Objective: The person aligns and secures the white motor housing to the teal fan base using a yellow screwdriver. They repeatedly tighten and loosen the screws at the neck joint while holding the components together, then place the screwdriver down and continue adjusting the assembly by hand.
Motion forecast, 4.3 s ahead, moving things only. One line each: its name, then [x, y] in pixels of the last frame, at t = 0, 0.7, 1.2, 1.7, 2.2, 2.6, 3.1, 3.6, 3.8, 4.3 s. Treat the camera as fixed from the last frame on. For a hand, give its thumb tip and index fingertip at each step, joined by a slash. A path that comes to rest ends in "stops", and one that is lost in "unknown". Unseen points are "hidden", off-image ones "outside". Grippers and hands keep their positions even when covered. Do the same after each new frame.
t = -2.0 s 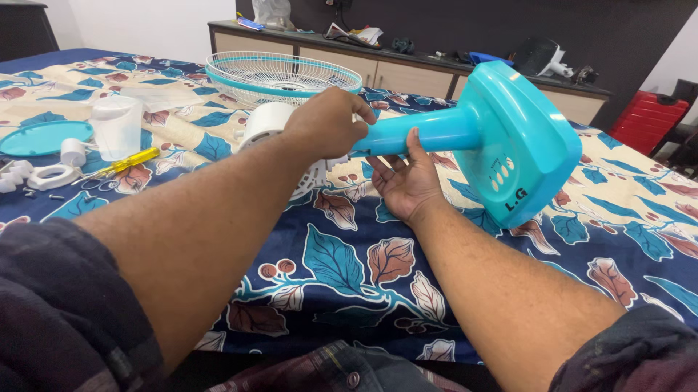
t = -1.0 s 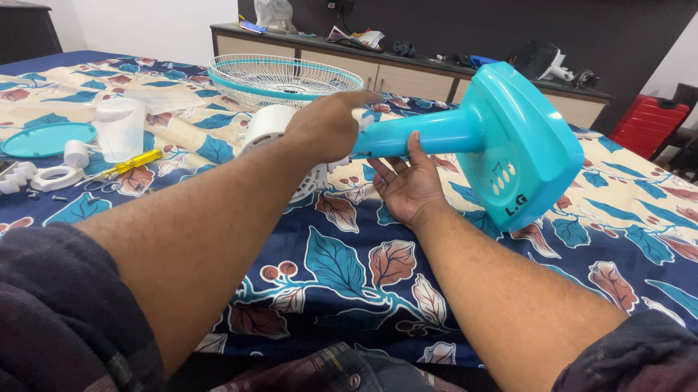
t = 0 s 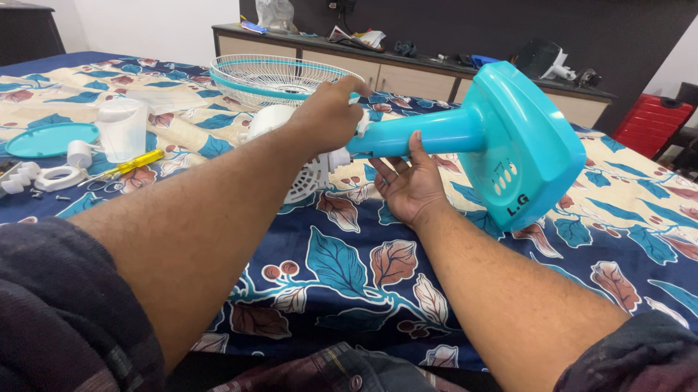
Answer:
left hand: [353, 112]/[366, 96] [343, 139]/[365, 126] [345, 139]/[370, 118] [353, 141]/[362, 143] [367, 124]/[361, 115] [351, 152]/[366, 144] [363, 155]/[360, 115] [362, 150]/[346, 139] [361, 166]/[370, 134] [364, 160]/[363, 115]

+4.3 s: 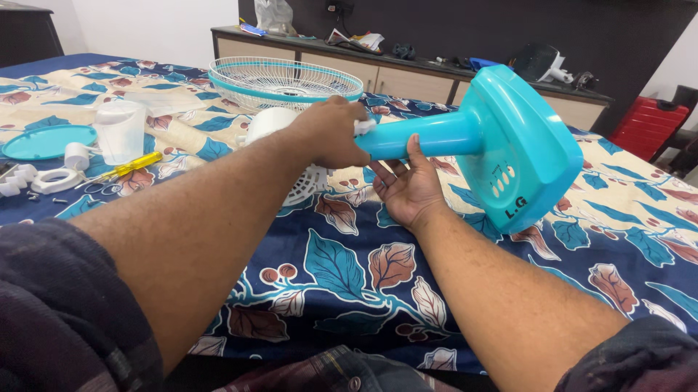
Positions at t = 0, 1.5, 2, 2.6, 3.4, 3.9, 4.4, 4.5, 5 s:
left hand: [363, 163]/[363, 119] [360, 158]/[340, 143] [347, 141]/[369, 123] [271, 119]/[250, 100] [262, 139]/[247, 126] stops
right hand: [418, 135]/[396, 144] [418, 134]/[395, 143] [418, 134]/[395, 143] [391, 142]/[426, 150] [345, 168]/[378, 138] [344, 165]/[380, 141] [353, 167]/[393, 136] [350, 168]/[394, 120] [335, 181]/[380, 107]

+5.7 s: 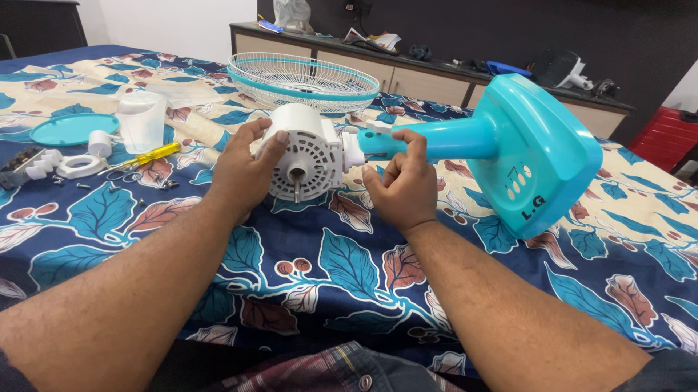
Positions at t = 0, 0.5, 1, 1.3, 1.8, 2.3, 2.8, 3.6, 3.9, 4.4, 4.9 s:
left hand: [283, 136]/[266, 124] [285, 136]/[266, 122] [284, 136]/[267, 124] [284, 136]/[266, 123] [283, 138]/[266, 125] [284, 137]/[267, 124] [285, 138]/[266, 125] [285, 139]/[267, 125] [284, 137]/[267, 125] [283, 137]/[264, 122] [315, 112]/[298, 95]
right hand: [368, 171]/[398, 136] [366, 169]/[387, 180] [360, 170]/[378, 165] [364, 170]/[394, 135] [372, 157]/[390, 180] [372, 132]/[366, 122] [358, 136]/[370, 128] [384, 133]/[381, 124] [351, 142]/[379, 123] [431, 134]/[440, 130] [633, 167]/[580, 152]

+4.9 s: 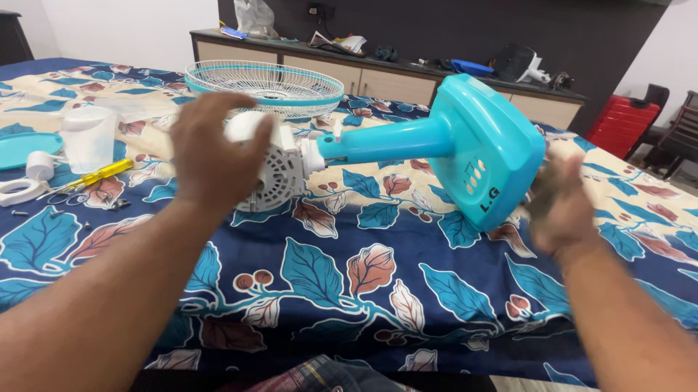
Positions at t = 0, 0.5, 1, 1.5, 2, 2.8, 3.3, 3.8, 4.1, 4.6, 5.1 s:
teal fan stand with white motor housing: [406, 140] [409, 142] [409, 145] [410, 145] [412, 143] [406, 147] [408, 127] [420, 129] [420, 125] [380, 93] [352, 80]
small white wing knob: [337, 131] [340, 130] [340, 132] [340, 134] [341, 134] [333, 125] [333, 125] [337, 113] [336, 114] [324, 93] [325, 96]
left hand: [269, 121]/[251, 104] [325, 142]/[335, 128] [325, 162]/[341, 146] [325, 148]/[324, 131] [329, 150]/[323, 140] [225, 119]/[213, 108] [222, 106]/[220, 118] [321, 147]/[316, 128] [323, 159]/[308, 150] [320, 132]/[292, 121] [332, 128]/[289, 119]
right hand: [578, 157]/[532, 145] [461, 218]/[467, 207] [462, 219]/[467, 207] [463, 220]/[467, 206] [464, 218]/[469, 206] [556, 170]/[599, 148] [355, 155]/[367, 110] [337, 126]/[339, 114] [338, 125]/[342, 114] [323, 105]/[333, 106] [338, 86]/[355, 87]

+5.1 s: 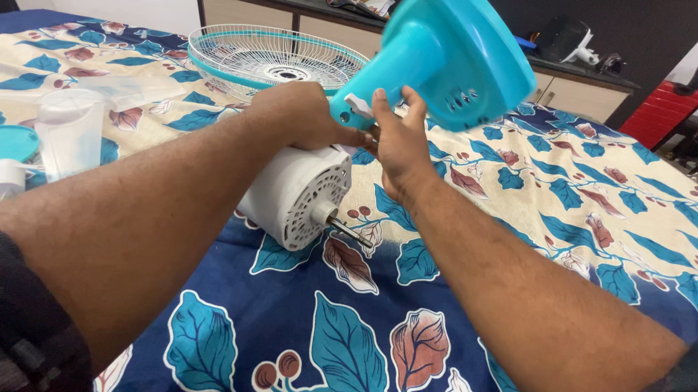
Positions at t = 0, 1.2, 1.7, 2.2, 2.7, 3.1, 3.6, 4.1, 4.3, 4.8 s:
teal fan stand with white motor housing: [393, 78] [393, 87] [390, 86] [387, 83] [385, 85] [380, 88] [385, 84] [387, 86] [385, 84] [394, 91]
small white wing knob: [359, 106] [362, 121] [359, 110] [363, 105] [361, 111] [357, 112] [360, 112] [360, 109] [361, 113] [362, 118]
left hand: [367, 154]/[309, 131] [362, 156]/[315, 144] [360, 157]/[313, 142] [359, 158]/[315, 142] [360, 157]/[314, 144] [360, 158]/[315, 143] [351, 157]/[311, 143] stops
right hand: [378, 94]/[398, 90] [383, 115]/[358, 107] [354, 120]/[362, 112] [359, 116]/[370, 109] [355, 111]/[373, 111] [377, 106]/[377, 86] [373, 115]/[364, 91] [349, 117]/[369, 115] [384, 116]/[372, 83] [355, 120]/[355, 111]

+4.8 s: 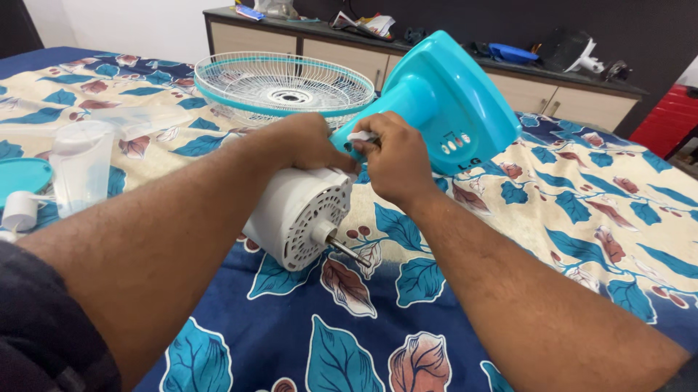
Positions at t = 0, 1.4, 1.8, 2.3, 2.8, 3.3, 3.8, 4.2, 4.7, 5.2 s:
left hand: [350, 177]/[317, 159] [349, 170]/[340, 162] [352, 171]/[338, 161] [353, 168]/[342, 155] [346, 158]/[342, 147] [345, 142]/[342, 149] [345, 143]/[342, 151] [341, 147]/[338, 152] [338, 147]/[341, 151] [350, 118]/[337, 145]
right hand: [356, 139]/[355, 130] [365, 124]/[376, 114] [359, 131]/[368, 102] [360, 138]/[360, 116] [369, 129]/[386, 110] [389, 123]/[395, 120] [376, 125]/[379, 125] [361, 140]/[360, 120] [386, 136]/[391, 129] [356, 158]/[365, 172]

